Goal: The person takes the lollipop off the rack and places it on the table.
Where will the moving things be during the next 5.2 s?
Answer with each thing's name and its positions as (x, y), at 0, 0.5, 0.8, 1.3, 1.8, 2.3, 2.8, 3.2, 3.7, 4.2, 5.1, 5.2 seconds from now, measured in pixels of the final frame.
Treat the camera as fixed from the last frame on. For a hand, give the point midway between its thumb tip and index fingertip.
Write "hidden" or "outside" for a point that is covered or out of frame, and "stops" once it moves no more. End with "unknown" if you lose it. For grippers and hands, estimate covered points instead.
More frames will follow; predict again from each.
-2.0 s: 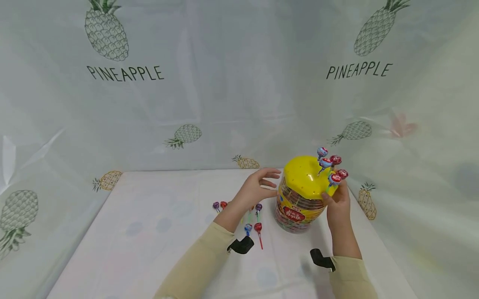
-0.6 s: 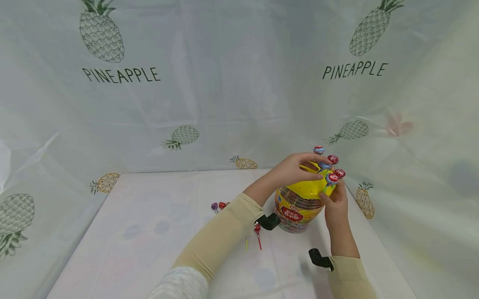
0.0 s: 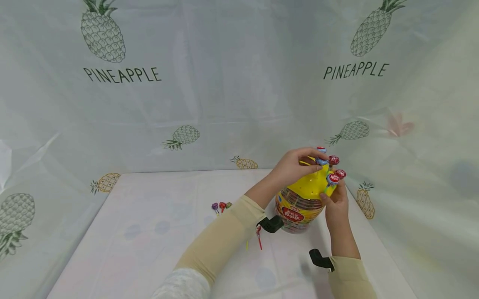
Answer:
blue lollipop with yellow stick: (321, 163) (292, 169) (272, 181) (251, 202) (240, 220) (236, 229) stops
left hand: (329, 164) (298, 171) (278, 181) (256, 205) (244, 225) (239, 234) (240, 234) (242, 235) (241, 232) (252, 202) (302, 163) (308, 162)

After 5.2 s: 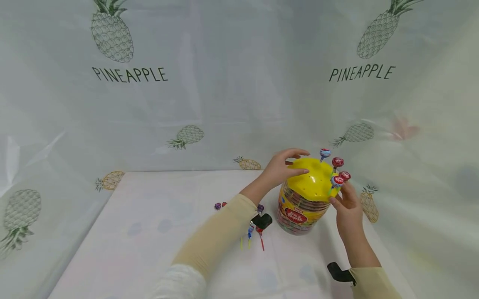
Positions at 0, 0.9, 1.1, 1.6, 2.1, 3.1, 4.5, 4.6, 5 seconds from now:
blue lollipop with yellow stick: (325, 154) (324, 156) (323, 155) (309, 153) (280, 177) (235, 215) (234, 230) stops
left hand: (313, 163) (331, 162) (331, 160) (315, 157) (286, 181) (239, 218) (237, 236) stops

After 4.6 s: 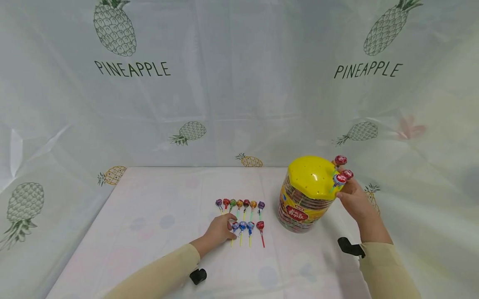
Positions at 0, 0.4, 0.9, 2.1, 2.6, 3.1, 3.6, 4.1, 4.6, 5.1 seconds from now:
blue lollipop with green stick: (340, 179) (340, 179) (340, 179) (340, 179) (340, 179) (307, 173) (308, 174) (295, 166) (254, 183) (232, 210)
left hand: (238, 233) (236, 230) (246, 208) (279, 188) (292, 180) (311, 182) (314, 183) (300, 172) (256, 187) (234, 214)
right hand: (338, 178) (336, 178) (333, 178) (321, 182) stops

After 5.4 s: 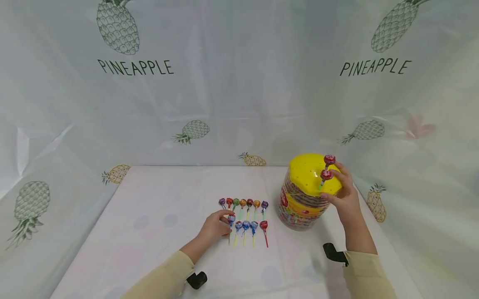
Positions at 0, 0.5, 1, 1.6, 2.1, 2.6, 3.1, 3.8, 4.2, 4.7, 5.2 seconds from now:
dark red lollipop: (329, 160) (329, 160) (329, 160) (329, 160) (329, 160) (329, 160) (329, 160) (330, 160) (323, 153) (287, 165) (257, 185)
left hand: (234, 226) (232, 231) (234, 231) (238, 208) (278, 188) (313, 170) (330, 159) (337, 160) (329, 152) (291, 165) (258, 184)

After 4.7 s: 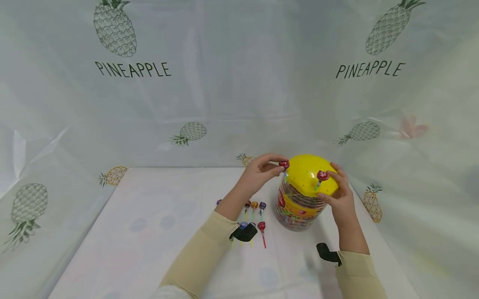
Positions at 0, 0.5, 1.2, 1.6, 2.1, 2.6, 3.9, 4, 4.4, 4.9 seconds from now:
dark red lollipop: (284, 166) (255, 186) (228, 210) (221, 220) (220, 225) (222, 226) stops
left hand: (288, 166) (255, 185) (231, 213) (223, 224) (223, 229) stops

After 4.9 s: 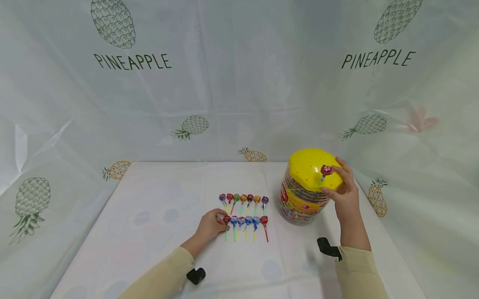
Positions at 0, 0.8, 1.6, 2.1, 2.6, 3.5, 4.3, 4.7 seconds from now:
left hand: (229, 224) (228, 224) (225, 218) (225, 200) (226, 200) (230, 217) (229, 223) (240, 202)

